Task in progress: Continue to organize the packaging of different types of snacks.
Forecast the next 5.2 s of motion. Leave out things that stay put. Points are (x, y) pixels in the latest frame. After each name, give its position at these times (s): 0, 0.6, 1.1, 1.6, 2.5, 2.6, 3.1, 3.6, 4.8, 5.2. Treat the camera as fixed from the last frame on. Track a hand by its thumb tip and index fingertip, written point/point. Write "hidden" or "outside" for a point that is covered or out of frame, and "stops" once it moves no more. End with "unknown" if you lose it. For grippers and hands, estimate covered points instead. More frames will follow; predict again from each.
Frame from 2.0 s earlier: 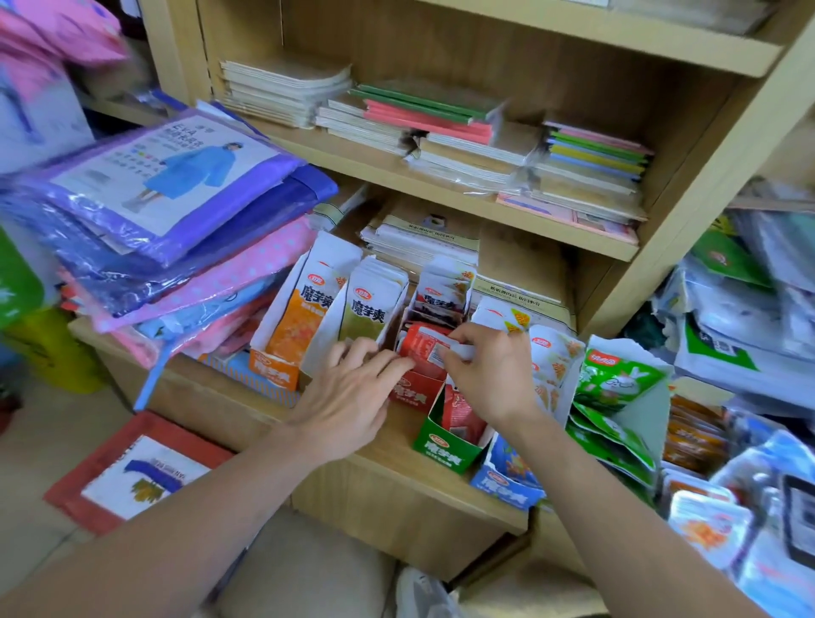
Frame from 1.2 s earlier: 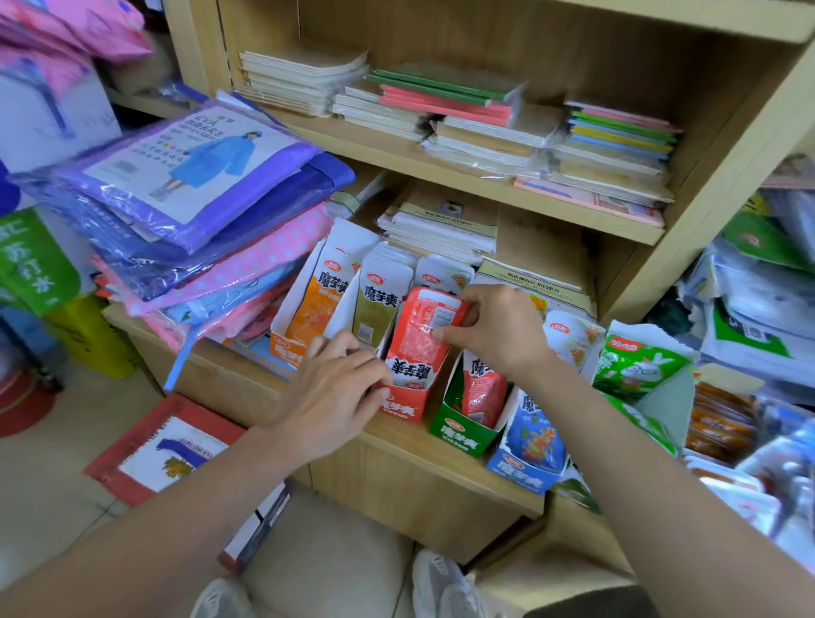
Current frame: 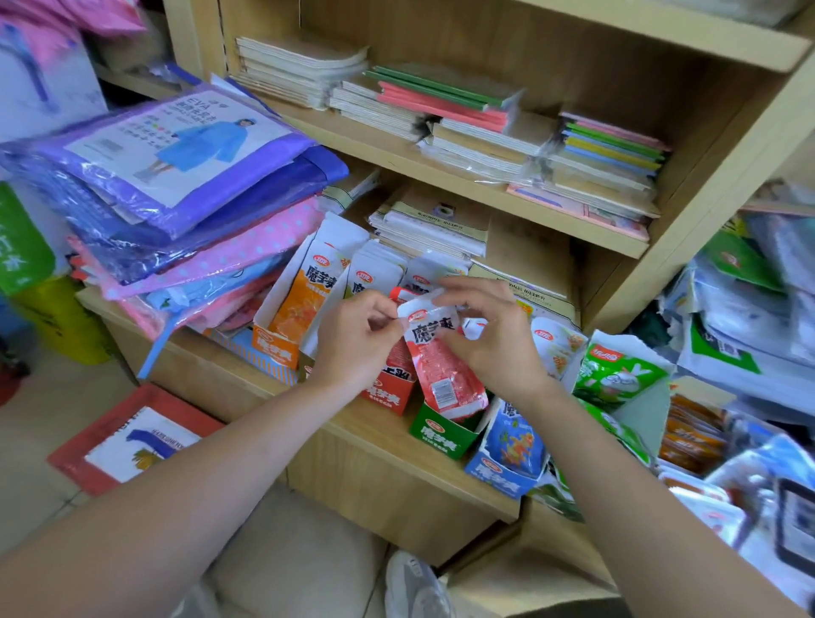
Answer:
red konjac snack packet: (397, 357) (398, 333) (405, 346) (394, 379) (402, 359) (403, 362) (393, 374) (396, 323) (433, 307) (421, 302)
red konjac snack packet: (441, 356) (433, 301) (455, 282) (447, 289) (416, 305) (409, 307) (407, 312) hidden hidden hidden
left hand: (403, 319)/(396, 318) (406, 396)/(402, 379) (400, 370)/(399, 343) (364, 362)/(381, 370) (410, 368)/(417, 330) (409, 367)/(417, 336) (386, 376)/(403, 363) (386, 295)/(385, 301) (405, 369)/(410, 350) (401, 360)/(397, 360)
right hand: (441, 329)/(438, 299) (435, 290)/(449, 292) (463, 270)/(476, 278) (457, 280)/(462, 282) (440, 310)/(445, 309) (431, 306)/(436, 307) (421, 312)/(410, 309) (419, 361)/(410, 337) (453, 297)/(450, 293) (423, 326)/(416, 319)

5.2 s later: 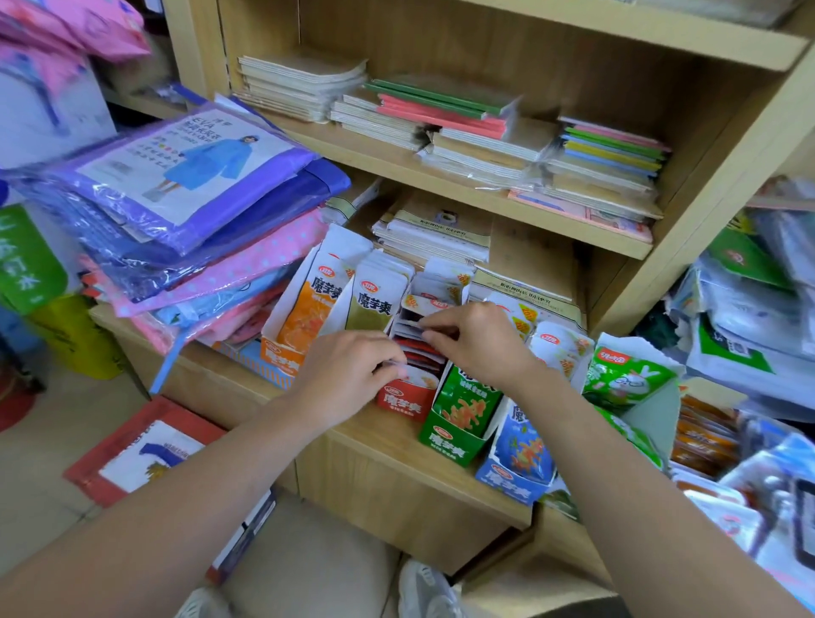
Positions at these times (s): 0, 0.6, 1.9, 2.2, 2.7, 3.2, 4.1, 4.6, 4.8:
red konjac snack packet: hidden (444, 276) (490, 257) (477, 233) (444, 275) (440, 292) (444, 281) stops
left hand: (408, 368)/(404, 368) (398, 386)/(402, 372) (392, 382)/(404, 374) (382, 372)/(390, 369) (380, 365)/(393, 365) (384, 367)/(394, 362) (385, 377)/(392, 376) (460, 443)/(453, 426) (455, 440)/(453, 428)
right hand: (429, 333)/(421, 327) (409, 370)/(425, 310) (525, 222)/(519, 233) (521, 190)/(524, 193) (468, 258)/(465, 265) (458, 289)/(438, 280) (476, 299)/(467, 282) (471, 392)/(494, 350) (478, 379)/(493, 358)

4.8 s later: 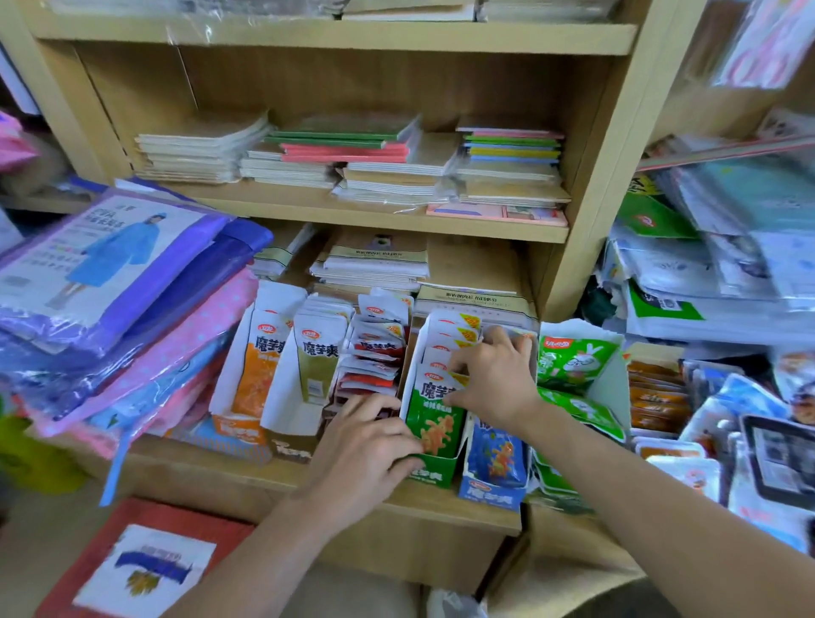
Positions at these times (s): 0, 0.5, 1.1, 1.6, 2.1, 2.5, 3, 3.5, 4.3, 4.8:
green konjac snack display box: (434, 410) (434, 410) (421, 432) (416, 447) (418, 450) (414, 447) (415, 456) (422, 457) (424, 460) (422, 453)
green konjac snack packet: (436, 410) (436, 410) (423, 442) (415, 467) (416, 475) (409, 446) (417, 432) (420, 448) (433, 444) (435, 427)
left hand: (426, 467)/(422, 454) (436, 468)/(431, 447) (412, 507)/(411, 505) (399, 561)/(426, 521) (449, 572)/(433, 464) (443, 552)/(428, 444) (414, 489)/(403, 471) (420, 420)/(413, 464) (420, 432)/(428, 437) (445, 403)/(424, 410)
right hand: (439, 397)/(449, 373) (451, 371)/(452, 332) (438, 378)/(438, 332) (434, 390)/(433, 364) (442, 425)/(439, 367) (442, 456)/(435, 368) (443, 401)/(444, 365) (438, 412)/(439, 368) (446, 421)/(437, 384) (444, 429)/(445, 403)

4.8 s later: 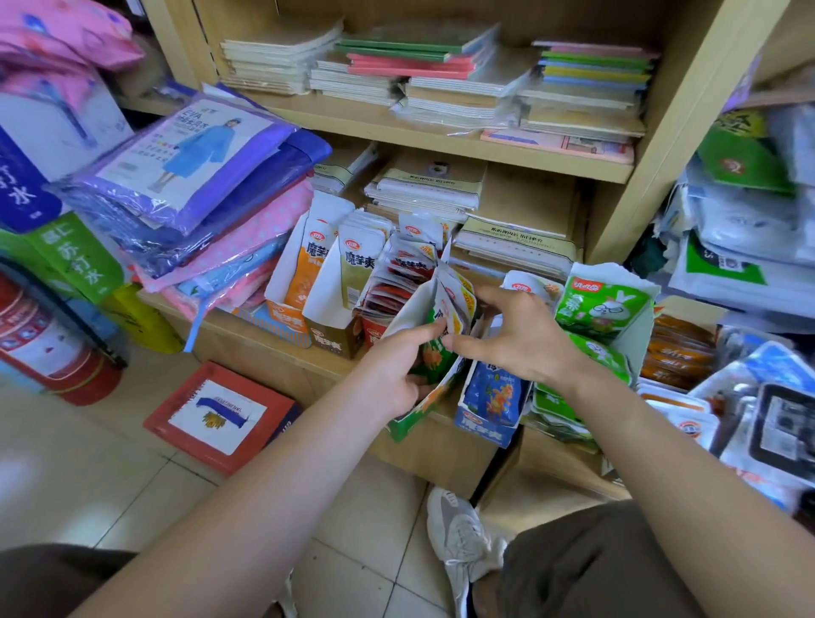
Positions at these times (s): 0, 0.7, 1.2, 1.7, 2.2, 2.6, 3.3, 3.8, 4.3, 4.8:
green konjac snack display box: (429, 358) (426, 360) (424, 364) (434, 359) (434, 357) (440, 338) (446, 315) stops
green konjac snack packet: (442, 335) (436, 340) (430, 360) (434, 353) (435, 347) (450, 317) stops
left hand: (456, 318)/(440, 326) (420, 362)/(429, 329) (418, 373)/(420, 326) (423, 356)/(421, 334) (412, 410)/(402, 392) (412, 389)/(402, 377) (467, 416)/(462, 406) (477, 412)/(470, 404) (474, 402)/(473, 379) (481, 387)/(474, 368)
right hand: (447, 336)/(456, 319) (464, 309)/(469, 309) (450, 322)/(451, 277) (453, 313)/(461, 260) (469, 272)/(457, 273) (528, 283)/(533, 267) (531, 330)/(544, 295) (558, 280)/(548, 281) (551, 265)/(549, 246) (559, 445)/(562, 358)

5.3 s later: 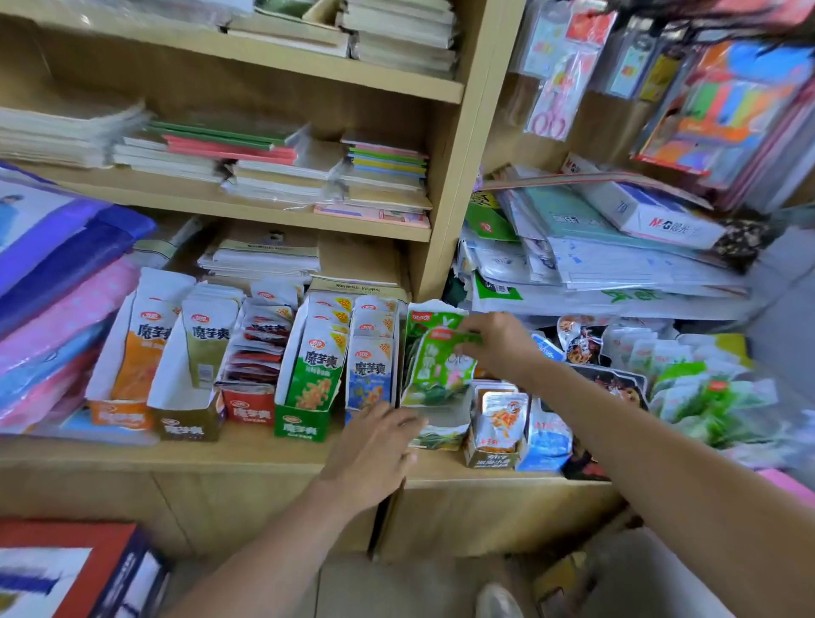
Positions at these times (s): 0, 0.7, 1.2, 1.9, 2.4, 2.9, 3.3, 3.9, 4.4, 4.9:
green kelp snack packet with rabbit: (441, 367) (443, 384) (456, 411) (440, 375) (442, 371) (438, 381) (439, 369) (438, 380) stops
left hand: (420, 443)/(431, 407) (417, 416)/(414, 394) (407, 417)/(416, 403) (415, 343)/(415, 338) (424, 388)/(403, 363) (434, 365)/(415, 314) (429, 356)/(406, 332) (407, 353)/(405, 357) (406, 315)/(411, 314) (439, 439)/(435, 422)
right hand: (457, 348)/(462, 345) (451, 366)/(452, 342) (505, 407)/(476, 402) (465, 364)/(482, 363) (453, 355)/(461, 337) (440, 367)/(458, 297) (438, 337)/(445, 307) (447, 353)/(449, 320) (450, 335)/(448, 315) (450, 348)/(454, 308)

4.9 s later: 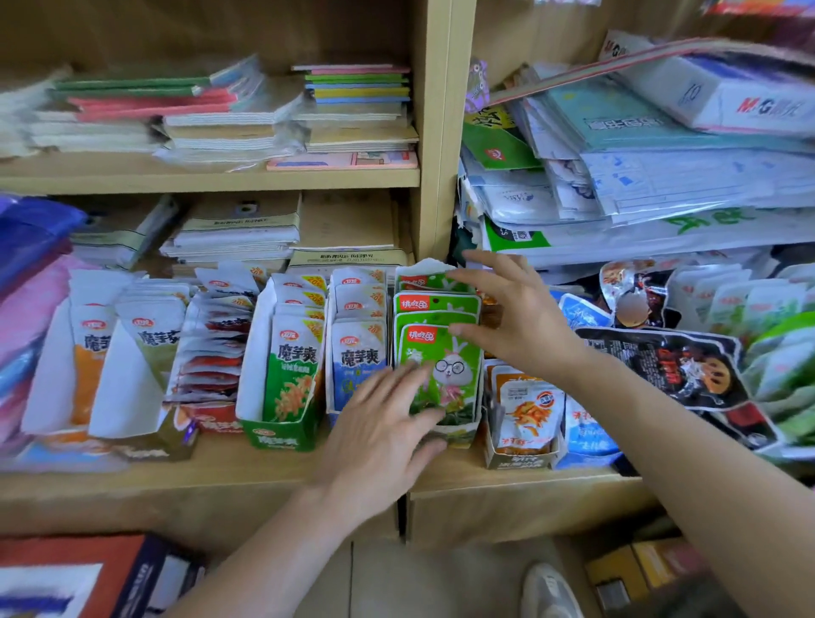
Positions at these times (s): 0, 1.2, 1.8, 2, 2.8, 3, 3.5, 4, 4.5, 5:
green kelp snack packet with rabbit: (438, 373) (430, 367) (425, 358) (428, 371) stops
small white and orange snack packet: (528, 415) (528, 415) (528, 415) (528, 415) (528, 415) (528, 415) (531, 414) (535, 467) (536, 454) (533, 410)
left hand: (445, 445)/(441, 421) (425, 438)/(438, 383) (425, 433)/(437, 384) (419, 432)/(436, 409) (448, 447)/(451, 417) (490, 430)/(486, 379) (532, 405)/(520, 334) (542, 482)/(547, 460) (516, 389)/(510, 319) (506, 354)/(507, 307)
right hand: (452, 325)/(452, 272) (434, 326)/(422, 287) (432, 330)/(432, 249) (447, 334)/(437, 258) (531, 319)/(516, 282) (594, 389)/(578, 370) (561, 493)/(568, 431) (549, 474)/(545, 443) (552, 467)/(540, 431) (559, 403)/(553, 362)

